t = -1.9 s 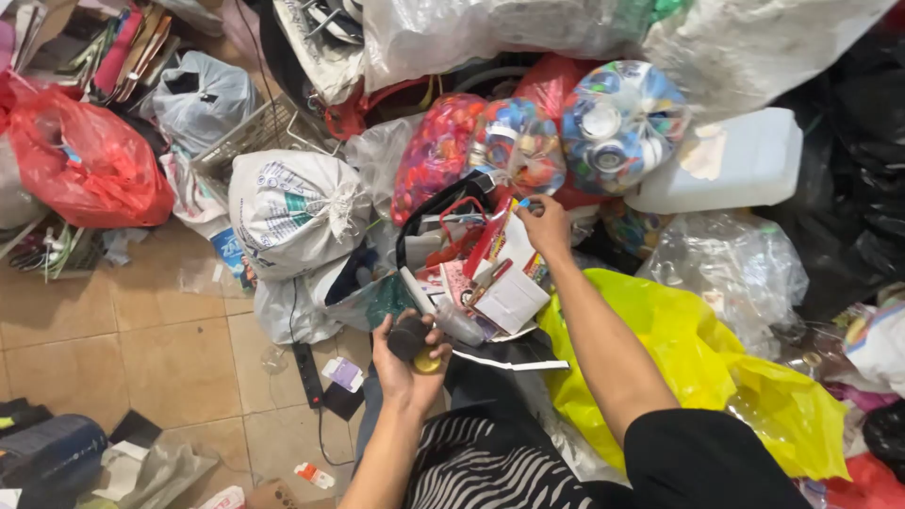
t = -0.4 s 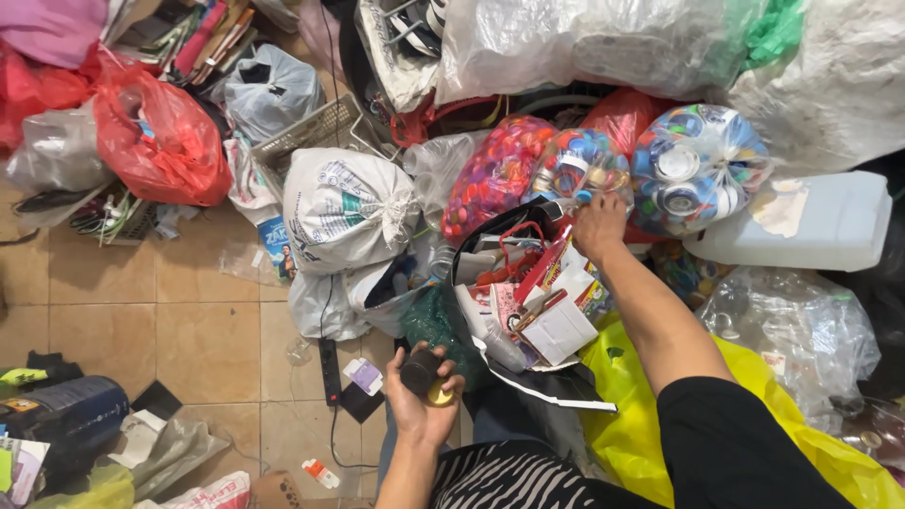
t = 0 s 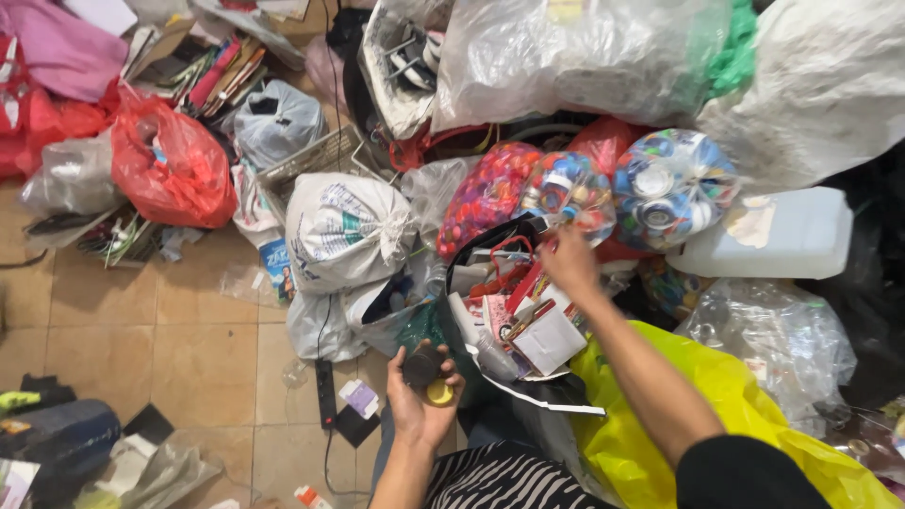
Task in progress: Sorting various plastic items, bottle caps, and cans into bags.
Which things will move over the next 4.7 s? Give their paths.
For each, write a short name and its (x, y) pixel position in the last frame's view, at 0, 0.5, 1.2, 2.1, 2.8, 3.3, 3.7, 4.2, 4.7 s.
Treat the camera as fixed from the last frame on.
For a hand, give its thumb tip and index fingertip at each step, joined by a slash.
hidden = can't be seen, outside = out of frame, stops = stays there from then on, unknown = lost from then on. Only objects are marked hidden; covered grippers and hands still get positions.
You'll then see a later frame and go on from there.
yellow-gold bottle cap: (440, 392) (448, 414) (441, 442) (465, 408) (574, 271) (580, 224) (576, 222) hidden hidden
large black cap: (423, 366) (452, 376) (432, 394) (422, 391) (436, 377) (417, 367) (418, 365) (417, 372) (414, 372)
left hand: (400, 351)/(425, 344) (431, 354)/(451, 357) (413, 371)/(432, 375) (404, 369)/(421, 370) (420, 353)/(434, 355) (402, 347)/(415, 347) stops
right hand: (539, 246)/(548, 235) (455, 430)/(468, 411) (434, 472)/(446, 448) (463, 427)/(465, 387) (562, 274)/(579, 261) (572, 224)/(587, 214) (576, 218)/(579, 209) (592, 209)/(598, 194) (593, 220)/(596, 216)

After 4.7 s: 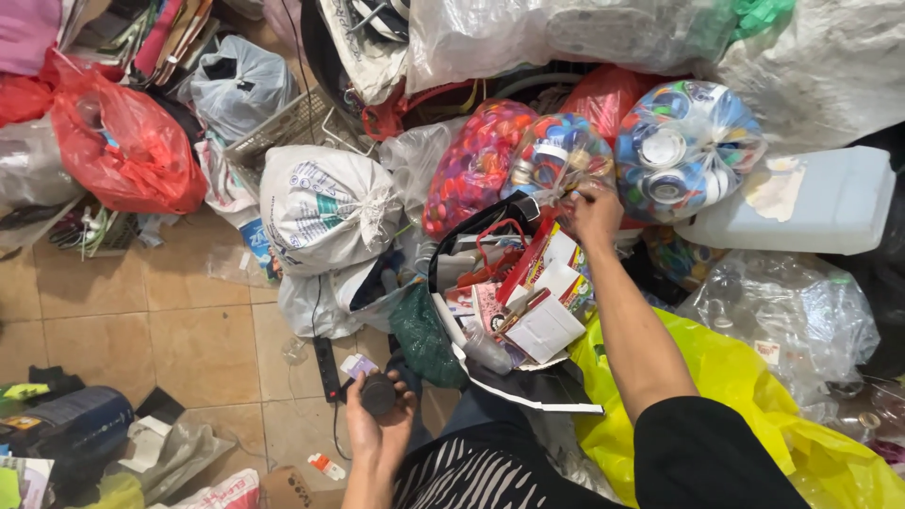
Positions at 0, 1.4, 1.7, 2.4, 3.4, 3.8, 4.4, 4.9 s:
large black cap: (378, 396) (484, 382) (580, 418) (635, 458) (568, 358) (675, 247) (683, 161) (670, 147)
gold cap insert: hidden hidden (556, 405) (530, 410) (459, 354) (433, 339) (441, 353) (444, 346)
left hand: (359, 374)/(376, 372) (459, 347)/(478, 339) (517, 373)/(543, 366) (511, 398)/(532, 399) (443, 363)/(450, 336) (417, 345)/(427, 325) (425, 354)/(431, 342) (430, 345)/(437, 335)
right hand: (574, 195)/(578, 189) (479, 420)/(490, 351) (561, 447)/(576, 398) (627, 471)/(643, 430) (551, 380)/(570, 337) (657, 256)/(690, 238) (664, 167)/(704, 151) (663, 161)/(694, 127)

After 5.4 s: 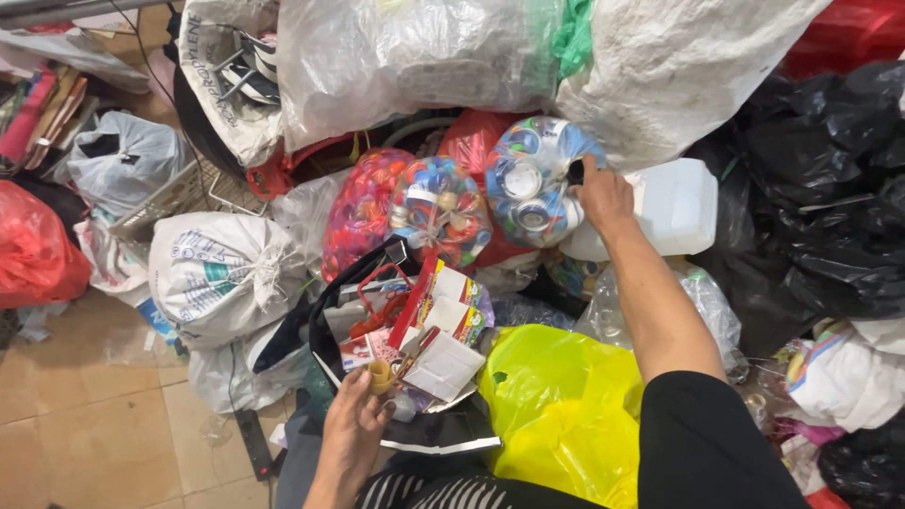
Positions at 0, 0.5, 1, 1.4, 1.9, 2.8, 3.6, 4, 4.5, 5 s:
gold cap insert: (379, 376) (372, 377) (362, 383) (367, 381) (407, 374) (590, 178) (602, 173) (579, 173) hidden hidden
open white sack: (276, 346) (276, 346) (276, 346) (276, 346) (276, 346) (276, 346) (276, 346) (276, 346) (276, 346) (254, 336)
left hand: (361, 376)/(372, 368) (355, 378)/(368, 369) (344, 388)/(355, 379) (348, 384)/(361, 376) (387, 380)/(398, 363) (406, 382)/(416, 371) (387, 379)/(399, 369) (369, 376)/(390, 365) (256, 377)/(274, 372) (239, 375)/(250, 376)
right hand: (571, 189)/(587, 165) (570, 194)/(571, 197) (574, 191)/(579, 184) (577, 192)/(580, 174) (468, 355)/(462, 318) (584, 191)/(599, 164) (590, 186)/(588, 181) (560, 208)/(562, 182) (330, 390)/(328, 373) (281, 331)/(280, 325)

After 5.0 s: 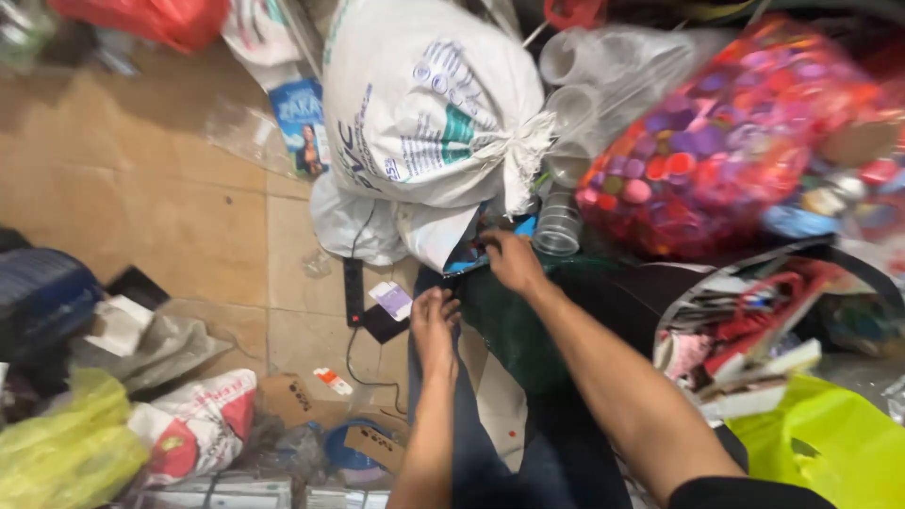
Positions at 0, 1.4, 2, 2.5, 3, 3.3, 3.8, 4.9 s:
open white sack: (450, 238) (458, 229) (458, 234) (449, 234) (455, 218) stops
clear plastic bottle: hidden hidden hidden (485, 252) (534, 281) (600, 357) outside outside
bunch of yellow caps: hidden hidden hidden hidden (531, 224) (605, 257) outside outside
left hand: (436, 292)/(436, 290) (457, 260)/(455, 253) (459, 261)/(457, 256) (458, 268)/(448, 265) (516, 306)/(488, 284) (651, 393)/(580, 343) outside (698, 501)/(733, 451)
right hand: (490, 248)/(483, 234) (483, 253)/(477, 244) (439, 228)/(436, 219) (467, 235)/(463, 222) (528, 231)/(523, 226) (599, 273)/(594, 253) outside outside

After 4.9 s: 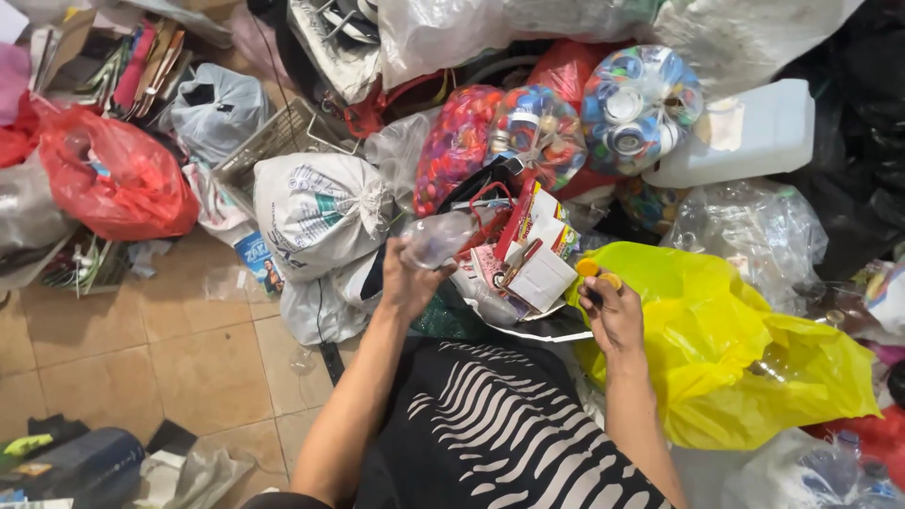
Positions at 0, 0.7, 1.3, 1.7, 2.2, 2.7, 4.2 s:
bunch of yellow caps: (597, 273) (604, 286) (577, 250) (570, 171) (569, 119) (581, 126) hidden
left hand: (403, 236)/(435, 226) (354, 267)/(366, 278) (436, 248)/(447, 250) (425, 274)/(428, 280) (401, 293)/(406, 294) (403, 299)/(407, 298) (543, 221)/(549, 237)
right hand: (592, 280)/(590, 271) (599, 294)/(599, 289) (571, 256)/(569, 252) (563, 174)/(562, 180) (560, 121)/(572, 127) (568, 121)/(580, 126) (654, 182)/(638, 170)

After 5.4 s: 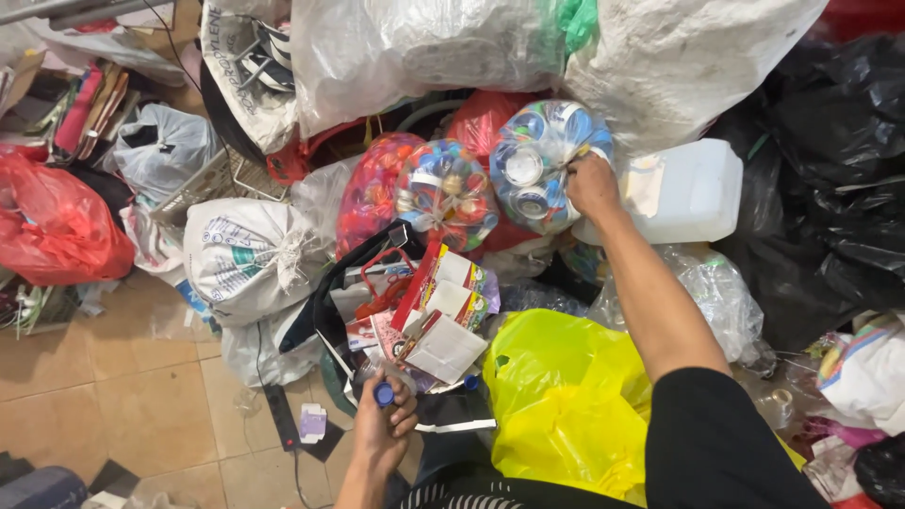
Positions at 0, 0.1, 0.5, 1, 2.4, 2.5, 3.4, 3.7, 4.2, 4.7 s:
handful of blue and gold caps: (383, 394) (390, 392) (454, 374) (450, 378) (449, 382) (448, 382) (437, 385) (430, 384) (430, 378) (476, 398)
left hand: (379, 371)/(392, 389) (383, 368)/(396, 385) (441, 352)/(458, 373) (441, 355)/(453, 368) (428, 361)/(457, 353) (433, 353)/(464, 354) (414, 356)/(440, 357) (405, 356)/(431, 356) (405, 351)/(436, 349) (454, 355)/(489, 357)
right hand: (570, 172)/(570, 170) (576, 180)/(569, 168) (453, 391)/(442, 357) (520, 251)/(518, 240) (463, 386)/(451, 365) (455, 413)/(444, 388) (591, 157)/(595, 152) (585, 139)/(590, 138) (571, 196)/(572, 157) (493, 390)/(473, 368)

